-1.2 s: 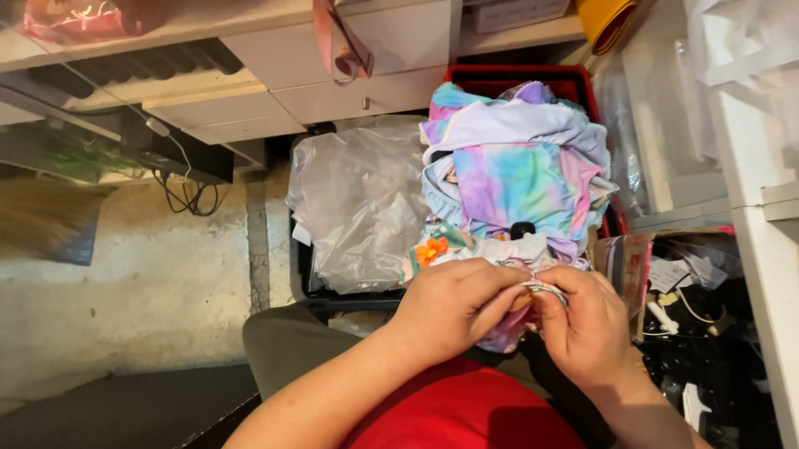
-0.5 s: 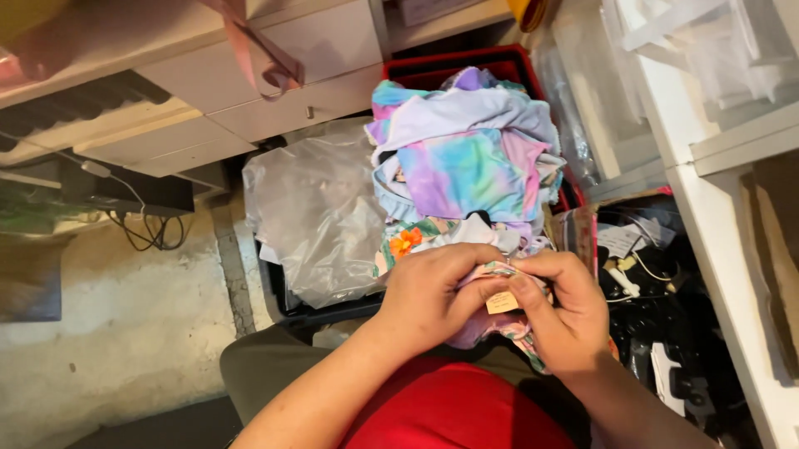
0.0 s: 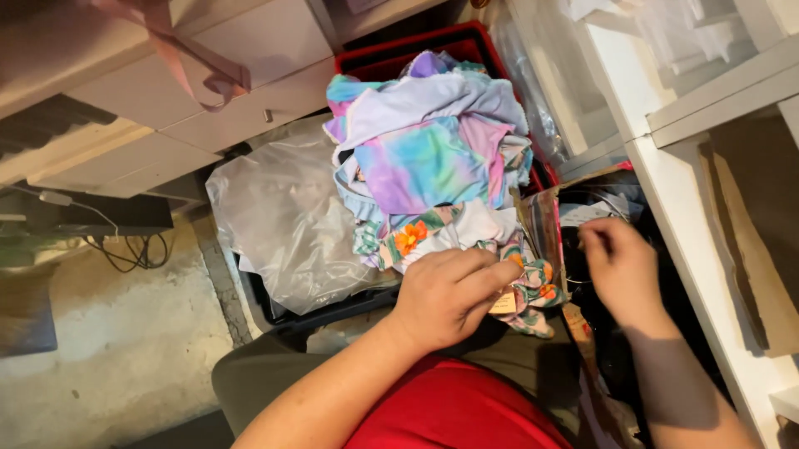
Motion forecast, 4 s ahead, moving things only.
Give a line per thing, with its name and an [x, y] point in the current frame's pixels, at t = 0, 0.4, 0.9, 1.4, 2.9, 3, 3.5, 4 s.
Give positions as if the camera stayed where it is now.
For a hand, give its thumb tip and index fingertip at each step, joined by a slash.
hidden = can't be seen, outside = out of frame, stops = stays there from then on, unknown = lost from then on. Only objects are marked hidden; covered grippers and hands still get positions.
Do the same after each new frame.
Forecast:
floral print swimsuit: [487, 256] [481, 255] [476, 257] [465, 277] [404, 275] [404, 260] [393, 136] [417, 138]
black security tag: hidden hidden [558, 255] [504, 260] [402, 280] [401, 247] hidden hidden
left hand: [502, 288]/[515, 265] [502, 286]/[515, 266] [491, 294]/[501, 276] [482, 286]/[474, 266] [354, 274]/[346, 257] [345, 248]/[337, 232] [357, 213]/[364, 193] [434, 197]/[433, 156]
right hand: [589, 242]/[585, 231] [580, 256]/[562, 250] [563, 269]/[569, 255] [518, 280]/[517, 266] [455, 292]/[433, 257] [466, 271]/[447, 227] [473, 236]/[462, 207] [438, 202]/[435, 166]

